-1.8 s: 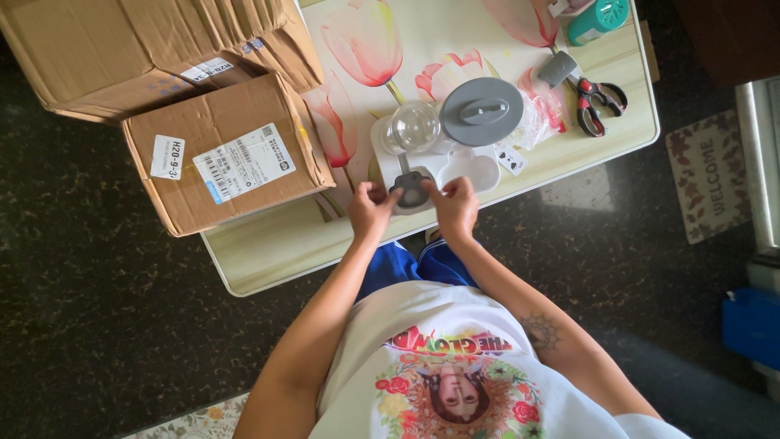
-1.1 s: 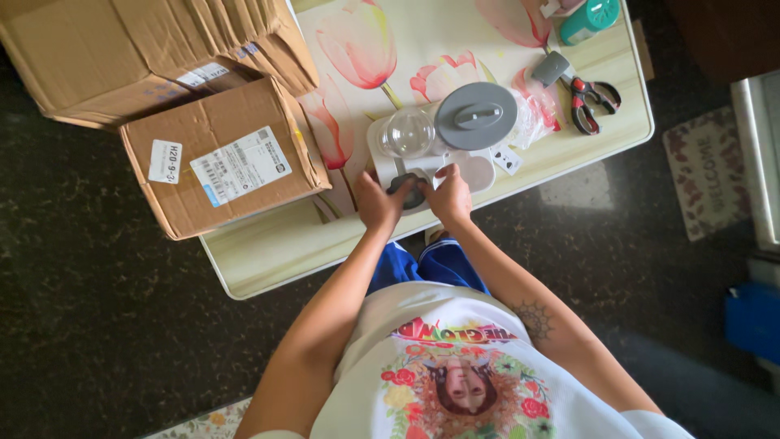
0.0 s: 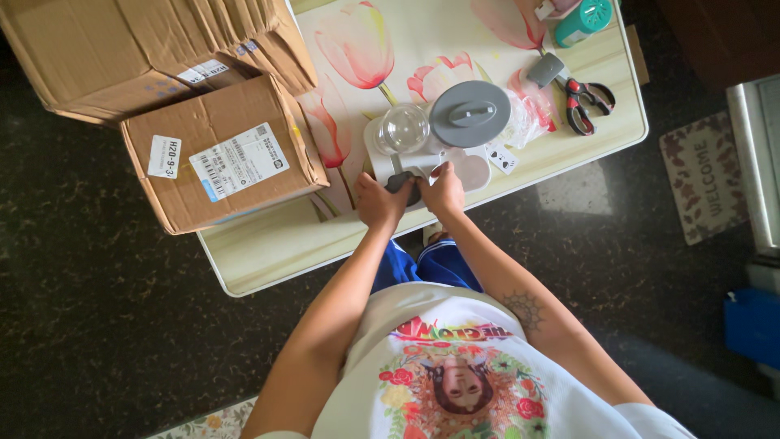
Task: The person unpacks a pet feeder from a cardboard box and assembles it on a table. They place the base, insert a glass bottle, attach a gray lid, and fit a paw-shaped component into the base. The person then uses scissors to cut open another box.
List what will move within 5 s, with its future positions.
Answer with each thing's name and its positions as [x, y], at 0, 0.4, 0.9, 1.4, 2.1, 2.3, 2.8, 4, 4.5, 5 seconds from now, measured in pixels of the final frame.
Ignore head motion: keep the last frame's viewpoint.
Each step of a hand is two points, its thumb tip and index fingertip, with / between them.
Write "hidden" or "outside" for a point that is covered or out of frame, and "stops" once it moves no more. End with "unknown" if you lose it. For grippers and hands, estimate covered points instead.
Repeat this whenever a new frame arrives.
gray paw-shaped insert: [403, 188] [404, 190] [386, 195] stops
small gray plastic flap: [545, 69] [545, 69] [545, 69] [545, 69] [526, 78] [527, 82] [478, 185] [410, 227] [413, 228] [459, 184]
crumpled clear plastic bag: [524, 115] [524, 115] [524, 115] [494, 75] [482, 84] stops
left hand: [412, 180]/[371, 181] [410, 182]/[371, 182] [407, 215]/[392, 210] [477, 195]/[463, 190] [462, 194]/[448, 198] [475, 175]/[463, 172] [456, 180]/[467, 176] [391, 230]/[389, 214] [395, 227]/[393, 215] [390, 219]/[385, 211]
right hand: [417, 181]/[437, 177] [413, 181]/[435, 177] [508, 164]/[533, 140] [494, 127]/[494, 105] [531, 83]/[526, 76] [531, 87]/[530, 77] [481, 173]/[471, 161] [423, 233]/[418, 218] [432, 224]/[427, 215] [472, 185]/[471, 175]

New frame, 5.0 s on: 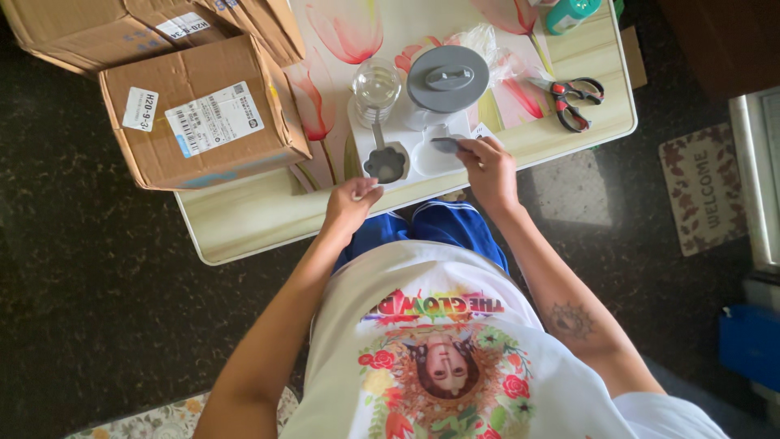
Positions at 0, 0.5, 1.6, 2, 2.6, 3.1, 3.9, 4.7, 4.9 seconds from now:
small gray plastic flap: [446, 145] [437, 129] [426, 134] [427, 147] [420, 144] [417, 136] stops
left hand: [380, 191]/[375, 184] [397, 178]/[389, 165] [424, 135]/[412, 144] [425, 162]/[414, 140] [414, 158]/[405, 145] [413, 143]/[407, 137] [411, 138]/[411, 145] stops
right hand: [461, 155]/[461, 144] [452, 139]/[446, 128] [434, 146]/[446, 135] [444, 154]/[442, 146] [435, 151]/[434, 139] [430, 142]/[432, 136] [432, 134]/[427, 139] [427, 130]/[429, 135] [425, 131]/[428, 134]

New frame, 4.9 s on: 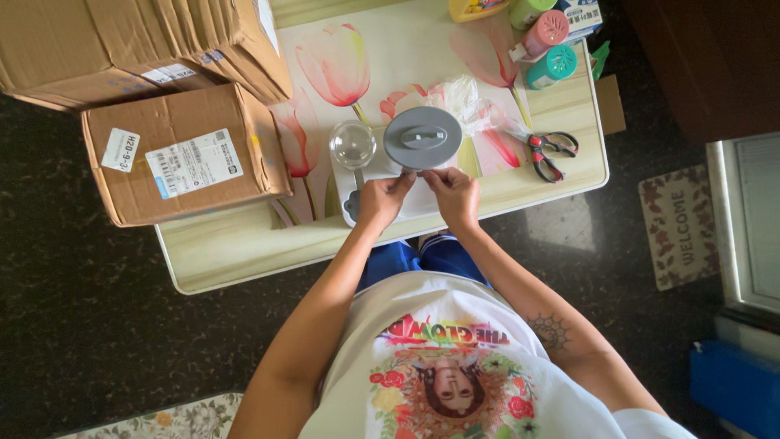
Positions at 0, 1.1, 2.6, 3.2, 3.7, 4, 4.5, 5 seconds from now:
white pet feeder with clear bottle and gray-lidded container: [395, 162] [399, 160] [402, 160] [440, 140] [432, 126] [430, 142] stops
gray paw-shaped insert: [353, 204] [353, 204] [375, 202] [394, 185] [398, 187] [394, 187] stops
small gray plastic flap: [417, 172] [422, 168] [428, 157] [473, 120] [472, 110] [470, 125] [470, 128] [467, 133]
left hand: [413, 175]/[409, 187] [360, 208]/[343, 188] [356, 202]/[357, 186] [370, 179]/[370, 170] [374, 182]/[372, 166] [372, 184]/[371, 167] stops
right hand: [425, 172]/[428, 174] [407, 174]/[432, 175] [442, 153]/[422, 75] [403, 82]/outside [363, 79]/outside [403, 88]/outside [368, 87]/outside [383, 103]/outside

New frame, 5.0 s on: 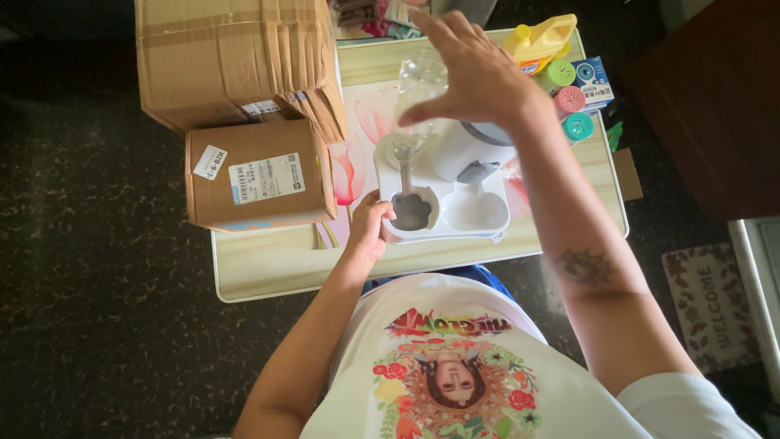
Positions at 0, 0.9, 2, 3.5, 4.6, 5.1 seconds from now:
white pet feeder with clear bottle and gray-lidded container: [442, 169] [438, 167] [415, 192] [420, 186] stops
gray paw-shaped insert: [409, 212] [406, 212] [389, 224] [378, 240] [395, 224] [391, 228]
small gray plastic flap: [477, 172] [471, 170] [437, 195] stops
left hand: [391, 210]/[393, 191] [388, 209]/[388, 191] [375, 226]/[376, 218] [369, 249]/[375, 245] [375, 234]/[367, 233] [374, 234]/[366, 234]
right hand: [411, 121]/[411, 14] [424, 99]/[415, 40] [392, 168]/[375, 117] [421, 214]/[424, 204] [402, 226]/[404, 232] [403, 227]/[408, 235]

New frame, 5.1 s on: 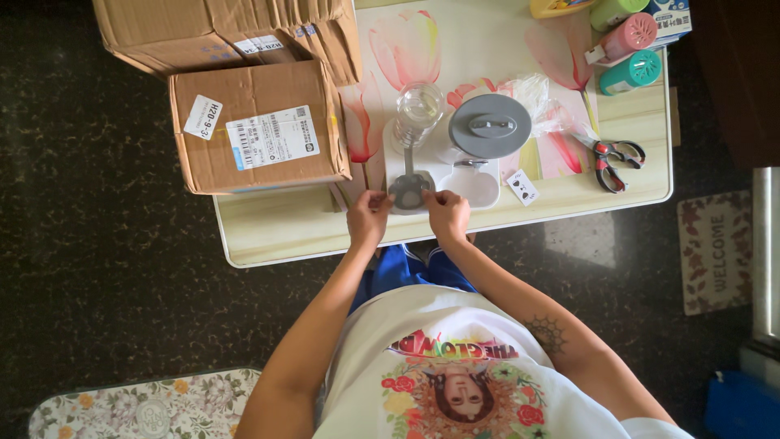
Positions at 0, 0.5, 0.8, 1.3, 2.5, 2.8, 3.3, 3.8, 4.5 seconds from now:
white pet feeder with clear bottle and gray-lidded container: [450, 149] [450, 149] [450, 149] [450, 149] [450, 149] [450, 149] [450, 149] [458, 152] [474, 85]
gray paw-shaped insert: [411, 190] [410, 189] [410, 189] [408, 189] [410, 188] [409, 188] [408, 191] [419, 190] [438, 135]
small gray plastic flap: [472, 162] [472, 162] [472, 162] [472, 162] [472, 162] [472, 162] [472, 162] [472, 162] [506, 86]
left hand: [392, 197]/[383, 196] [393, 195]/[384, 195] [393, 195]/[382, 195] [414, 182]/[372, 168] [399, 200]/[385, 175] [398, 196]/[387, 177] [399, 180]/[378, 175] [402, 191]/[396, 185] [411, 139]/[408, 129]
right hand: [424, 189]/[430, 198] [425, 191]/[429, 200] [421, 194]/[439, 201] [426, 187]/[455, 182] [417, 197]/[446, 179] [419, 192]/[446, 179] [417, 184]/[447, 180] [487, 187]/[509, 175] [522, 122]/[524, 123]

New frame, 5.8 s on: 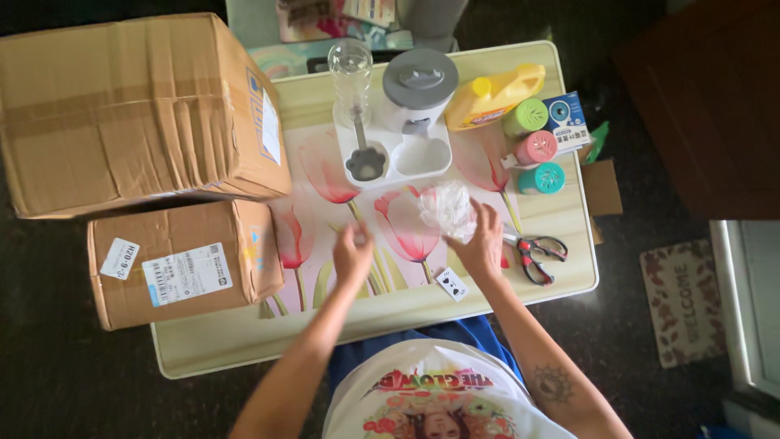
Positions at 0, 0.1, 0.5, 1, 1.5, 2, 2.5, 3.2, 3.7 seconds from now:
crumpled clear plastic bag: [448, 210] [445, 213] [378, 269] [370, 327] [390, 290] [417, 296] stops
white sticker card with cartoon face: [451, 284] [451, 284] [451, 284] [451, 280] [449, 282] [454, 278] [406, 182] [394, 131] [395, 132]
left hand: [368, 233]/[362, 225] [381, 269]/[375, 258] [365, 275]/[382, 279] [366, 299]/[373, 307] [406, 284]/[391, 276] [438, 276]/[436, 276] [393, 186]/[384, 185] [380, 136]/[373, 137] [380, 141]/[373, 135]
right hand: [448, 239]/[473, 202] [441, 248]/[461, 206] [384, 293]/[382, 288] [446, 284]/[468, 275] [446, 285]/[449, 267] [453, 272]/[449, 270] [429, 182]/[438, 185] [412, 131]/[417, 130] [419, 133]/[426, 126]

